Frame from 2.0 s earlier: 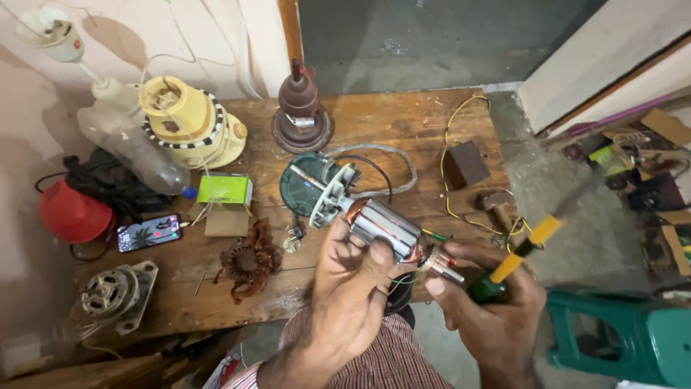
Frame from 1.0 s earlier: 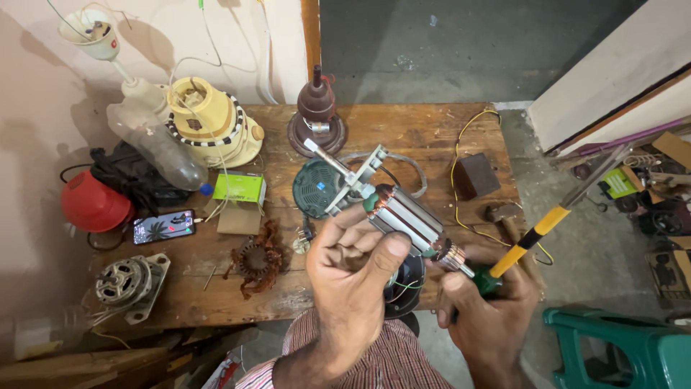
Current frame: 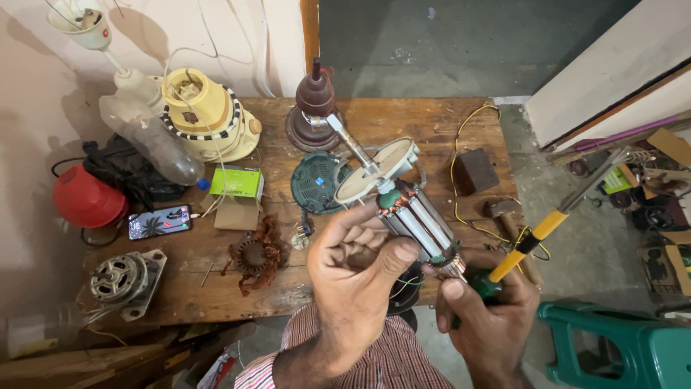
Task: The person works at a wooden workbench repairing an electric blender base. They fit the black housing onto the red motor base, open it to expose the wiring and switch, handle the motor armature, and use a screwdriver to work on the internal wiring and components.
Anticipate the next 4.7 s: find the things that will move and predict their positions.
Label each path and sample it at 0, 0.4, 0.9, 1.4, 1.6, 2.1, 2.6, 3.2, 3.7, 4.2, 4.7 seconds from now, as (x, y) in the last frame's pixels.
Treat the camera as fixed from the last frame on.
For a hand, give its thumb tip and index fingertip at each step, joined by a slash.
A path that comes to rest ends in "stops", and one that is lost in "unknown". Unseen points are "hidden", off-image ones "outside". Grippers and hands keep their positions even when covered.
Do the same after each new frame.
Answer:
motor armature with white fan: (408, 213) (413, 222) (419, 229) (408, 213) (407, 212) (422, 222) (421, 222) (404, 232) (293, 291) stops
large yellow-and-black screwdriver with green handle: (527, 243) (521, 238) (511, 230) (499, 233) (488, 228) (470, 229) (469, 231) (459, 237) (497, 268) (492, 303) (462, 292)
blender base with open black housing and wiring: (399, 284) (399, 284) (399, 284) (399, 284) (399, 284) (399, 284) (399, 284) (399, 284) (399, 284) (399, 284) (394, 264)
left hand: (408, 246)/(387, 202) (409, 250)/(392, 205) (412, 248)/(396, 205) (401, 226)/(383, 196) (399, 221)/(383, 196) (415, 232)/(396, 202) (413, 232)/(396, 202) (381, 236)/(385, 208) (301, 290)/(292, 281) (305, 287)/(289, 272) (381, 292)/(367, 270)
right hand: (451, 279)/(455, 259) (449, 278)/(452, 255) (446, 277)/(449, 254) (439, 277)/(439, 260) (441, 279)/(438, 260) (443, 271)/(426, 259) (445, 270)/(425, 259) (433, 276)/(421, 265) (472, 293)/(463, 288) (471, 324)/(463, 317) (448, 321)/(446, 311)

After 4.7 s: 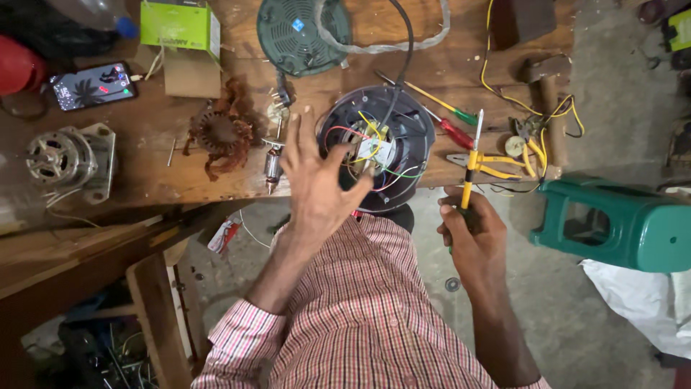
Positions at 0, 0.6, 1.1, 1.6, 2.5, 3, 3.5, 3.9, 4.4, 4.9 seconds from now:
large yellow-and-black screwdriver with green handle: (470, 175) (473, 160) (491, 136) (467, 133) (418, 94) (433, 66) (394, 54) (501, 155) (409, 194) (405, 207)
blender base with open black housing and wiring: (376, 150) (399, 133) (400, 133) (376, 153) (376, 175) (397, 155) (395, 146) (386, 156) stops
left hand: (367, 175)/(351, 147) (395, 162)/(356, 137) (395, 161)/(362, 131) (383, 176)/(343, 160) (387, 186)/(355, 157) (406, 163)/(383, 129) (380, 143)/(359, 124) (432, 178)/(434, 162) (344, 152)/(357, 151) (346, 153)/(361, 152)
right hand: (446, 209)/(446, 196) (458, 191)/(456, 182) (477, 164)/(477, 157) (462, 159)/(461, 153) (403, 112)/(393, 104) (416, 80)/(423, 71) (388, 67)/(393, 69) (465, 183)/(465, 181) (422, 236)/(430, 204) (421, 251)/(426, 219)

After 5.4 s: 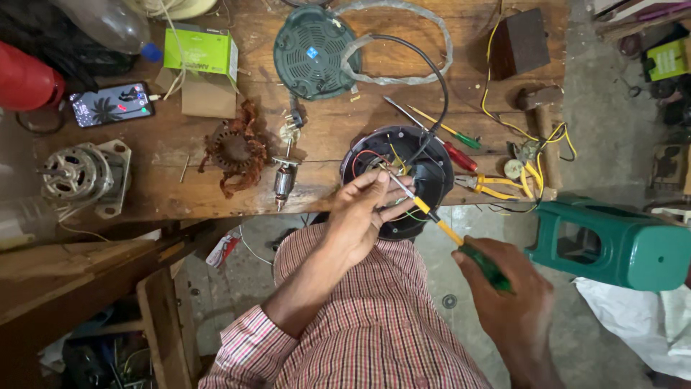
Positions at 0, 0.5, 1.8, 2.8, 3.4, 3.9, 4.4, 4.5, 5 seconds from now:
large yellow-and-black screwdriver with green handle: (434, 216) (442, 182) (400, 152) (381, 132) (385, 142) hidden hidden hidden hidden
blender base with open black housing and wiring: (396, 180) (396, 180) (394, 180) (391, 182) (390, 184) (383, 189) stops
left hand: (382, 176)/(394, 176) (401, 188)/(409, 180) (339, 196)/(327, 176) (344, 205)/(327, 180) (345, 211)/(329, 182) (347, 213)/(333, 185) (383, 186)/(371, 153) (388, 166)/(371, 146) (382, 149)/(381, 138)
right hand: (460, 260)/(474, 244) (465, 218)/(475, 201) (398, 157)/(405, 147) (382, 138)/(393, 123) (385, 142)/(403, 123) (383, 146)/(388, 123) (383, 151)/(391, 130) (387, 164)/(379, 136) (383, 151)/(403, 142)

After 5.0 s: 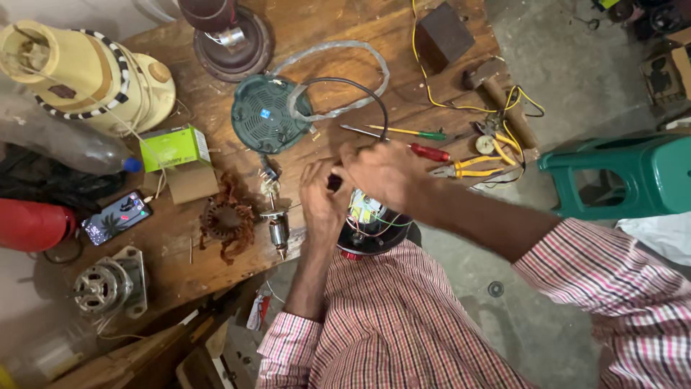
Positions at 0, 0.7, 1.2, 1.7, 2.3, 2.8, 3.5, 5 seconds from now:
round dark green vented cover: (271, 113) (271, 113) (271, 113) (271, 113) (271, 113) (271, 113) (271, 113) (195, 118)
left hand: (344, 172)/(340, 162) (343, 204)/(303, 182) (348, 204)/(300, 183) (347, 208)/(300, 184) (346, 207)/(302, 183) (346, 207)/(302, 183) (341, 209)/(302, 183) (232, 149)/(215, 127)
right hand: (347, 173)/(363, 158) (369, 174)/(375, 171) (368, 174)/(367, 168) (369, 171)/(362, 163) (370, 167)/(374, 161) (362, 172)/(368, 167) (355, 181)/(360, 181) (485, 218)/(499, 216)

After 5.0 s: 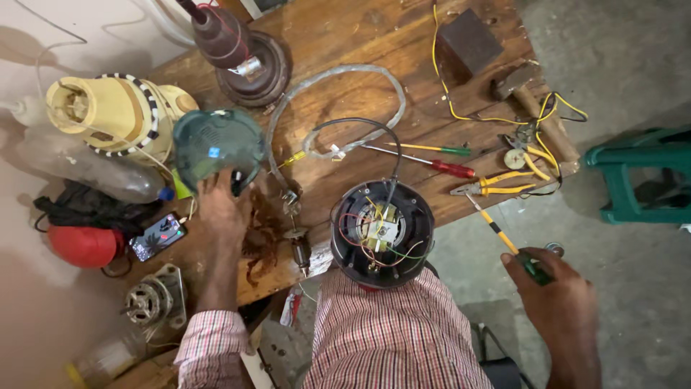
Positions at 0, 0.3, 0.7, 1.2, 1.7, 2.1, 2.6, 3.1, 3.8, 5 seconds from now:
large yellow-and-black screwdriver with green handle: (494, 227) (503, 220) (533, 223) (496, 192) (435, 147) (409, 136) (426, 129) (491, 217) (444, 263) (432, 216)
blender base with open black housing and wiring: (381, 233) (381, 233) (381, 233) (388, 230) (392, 228) (394, 222) stops
round dark green vented cover: (218, 152) (255, 147) (270, 144) (280, 144) stops
thin yellow screwdriver with green handle: (432, 148) (432, 148) (432, 148) (432, 148) (432, 148) (411, 122) (424, 134) (439, 149) stops
left hand: (251, 185)/(234, 166) (279, 184)/(265, 163) (296, 181)/(276, 157) (342, 263)/(338, 247) (365, 264)/(356, 254) (401, 319)/(395, 310) (453, 291)/(446, 282) (456, 255)/(459, 245) (371, 225)/(385, 216) (385, 212)/(396, 197)
right hand: (508, 260)/(524, 256) (515, 252)/(532, 246) (539, 253)/(544, 253) (477, 216)/(482, 221) (448, 168)/(442, 151) (426, 145)/(415, 137) (436, 139)/(429, 136) (477, 253)/(471, 237) (471, 296)/(458, 262) (478, 239)/(473, 219)

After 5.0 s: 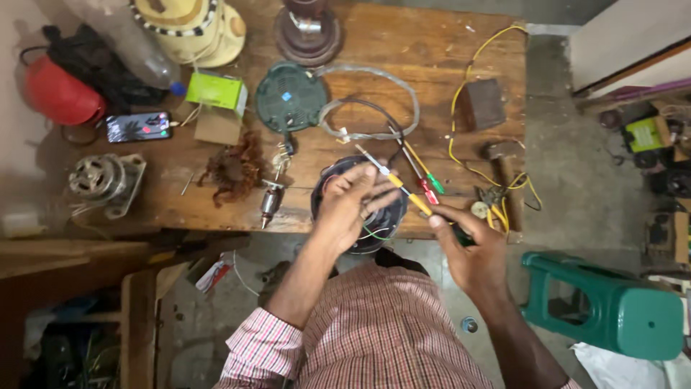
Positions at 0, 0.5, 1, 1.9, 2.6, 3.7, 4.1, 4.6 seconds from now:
large yellow-and-black screwdriver with green handle: (405, 190) (413, 181) (420, 201) (388, 243) (375, 241) (369, 241) (365, 241) hidden
right hand: (433, 222)/(435, 206) (443, 210)/(442, 201) (455, 226)/(461, 218) (409, 258)/(415, 248) (387, 258)/(388, 244) (372, 252)/(378, 236) (368, 248)/(370, 232) (358, 255)/(366, 240)

